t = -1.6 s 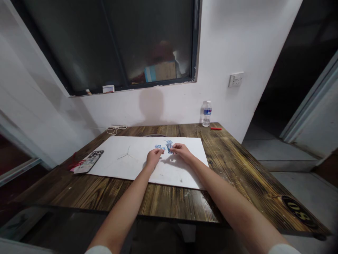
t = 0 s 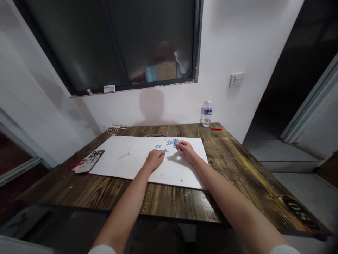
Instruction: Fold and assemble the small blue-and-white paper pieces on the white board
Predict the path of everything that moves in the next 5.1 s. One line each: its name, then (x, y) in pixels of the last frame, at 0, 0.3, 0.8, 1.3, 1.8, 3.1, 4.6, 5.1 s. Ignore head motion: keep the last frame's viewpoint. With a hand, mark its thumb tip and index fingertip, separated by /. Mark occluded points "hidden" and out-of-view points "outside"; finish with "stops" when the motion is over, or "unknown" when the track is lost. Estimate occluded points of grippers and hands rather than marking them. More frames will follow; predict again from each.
blue-and-white paper piece: (165, 151) (166, 152) (167, 154) (166, 156) (165, 156) (164, 157) (166, 157) (166, 158)
left hand: (164, 156)/(166, 155) (164, 156)/(166, 152) (165, 158)/(167, 156) (167, 159)/(168, 158) (168, 160)/(167, 157) (167, 160)/(165, 159) (169, 157)/(169, 156) (170, 161)/(168, 161)

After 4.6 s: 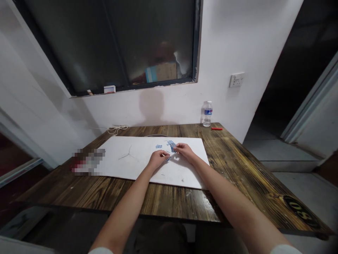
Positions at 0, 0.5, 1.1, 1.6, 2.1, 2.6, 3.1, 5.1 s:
stack of blue-and-white paper pieces: (173, 147) (172, 148) (168, 151) (167, 153) (169, 150) (174, 144) stops
left hand: (170, 157)/(169, 156) (171, 161)/(168, 161) (172, 155)/(166, 156) (169, 152)/(163, 152) (165, 148)/(164, 152) (161, 155)/(160, 151) (162, 156)/(163, 152) (157, 150)/(158, 152)
right hand: (172, 148)/(176, 150) (172, 149)/(175, 150) (168, 154)/(171, 154) (168, 156)/(171, 155) (169, 153)/(171, 153) (174, 145)/(176, 147) stops

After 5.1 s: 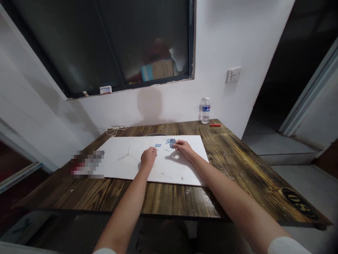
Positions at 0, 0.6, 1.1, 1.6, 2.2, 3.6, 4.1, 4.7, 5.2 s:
blue-and-white paper piece: (155, 150) (163, 147) hidden hidden hidden hidden hidden hidden hidden
left hand: (156, 150)/(157, 151) (165, 150)/(162, 147) (169, 154)/(168, 151) (168, 154)/(168, 151) (168, 154)/(168, 149) (168, 157)/(169, 154) (172, 161)/(173, 154) (166, 157)/(170, 158) (166, 158)/(169, 159)
right hand: (172, 145)/(175, 146) (170, 147)/(174, 148) (169, 150)/(172, 149) (169, 151)/(172, 150) (169, 151)/(173, 151) (171, 146)/(174, 147) stops

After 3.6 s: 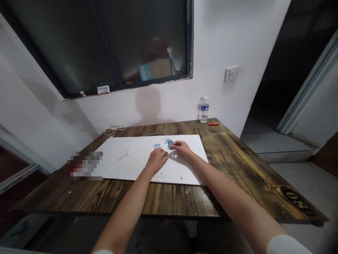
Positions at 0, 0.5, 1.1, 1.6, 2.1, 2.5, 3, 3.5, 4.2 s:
left hand: (167, 157)/(168, 154) (171, 161)/(172, 154) (165, 157)/(169, 158) (165, 158)/(168, 159) (164, 157)/(168, 159) (163, 157)/(166, 157) (162, 154)/(162, 154) (166, 150)/(166, 151) (166, 153)/(165, 149)

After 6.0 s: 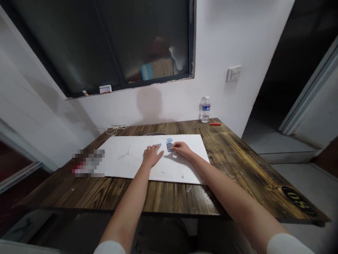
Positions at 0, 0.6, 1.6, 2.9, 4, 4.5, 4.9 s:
left hand: (163, 151)/(161, 145) (160, 153)/(160, 152) stops

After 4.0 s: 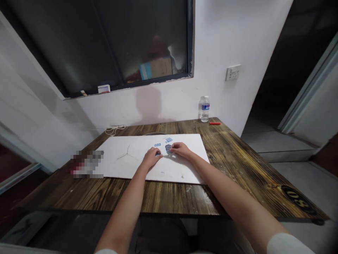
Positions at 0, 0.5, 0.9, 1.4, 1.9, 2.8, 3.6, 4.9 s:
left hand: (161, 156)/(161, 155) (162, 156)/(160, 155) (161, 156)/(160, 154) (161, 156)/(160, 155) (161, 156)/(161, 156) (161, 157)/(161, 158) (161, 154)/(163, 154) (163, 150)/(166, 149)

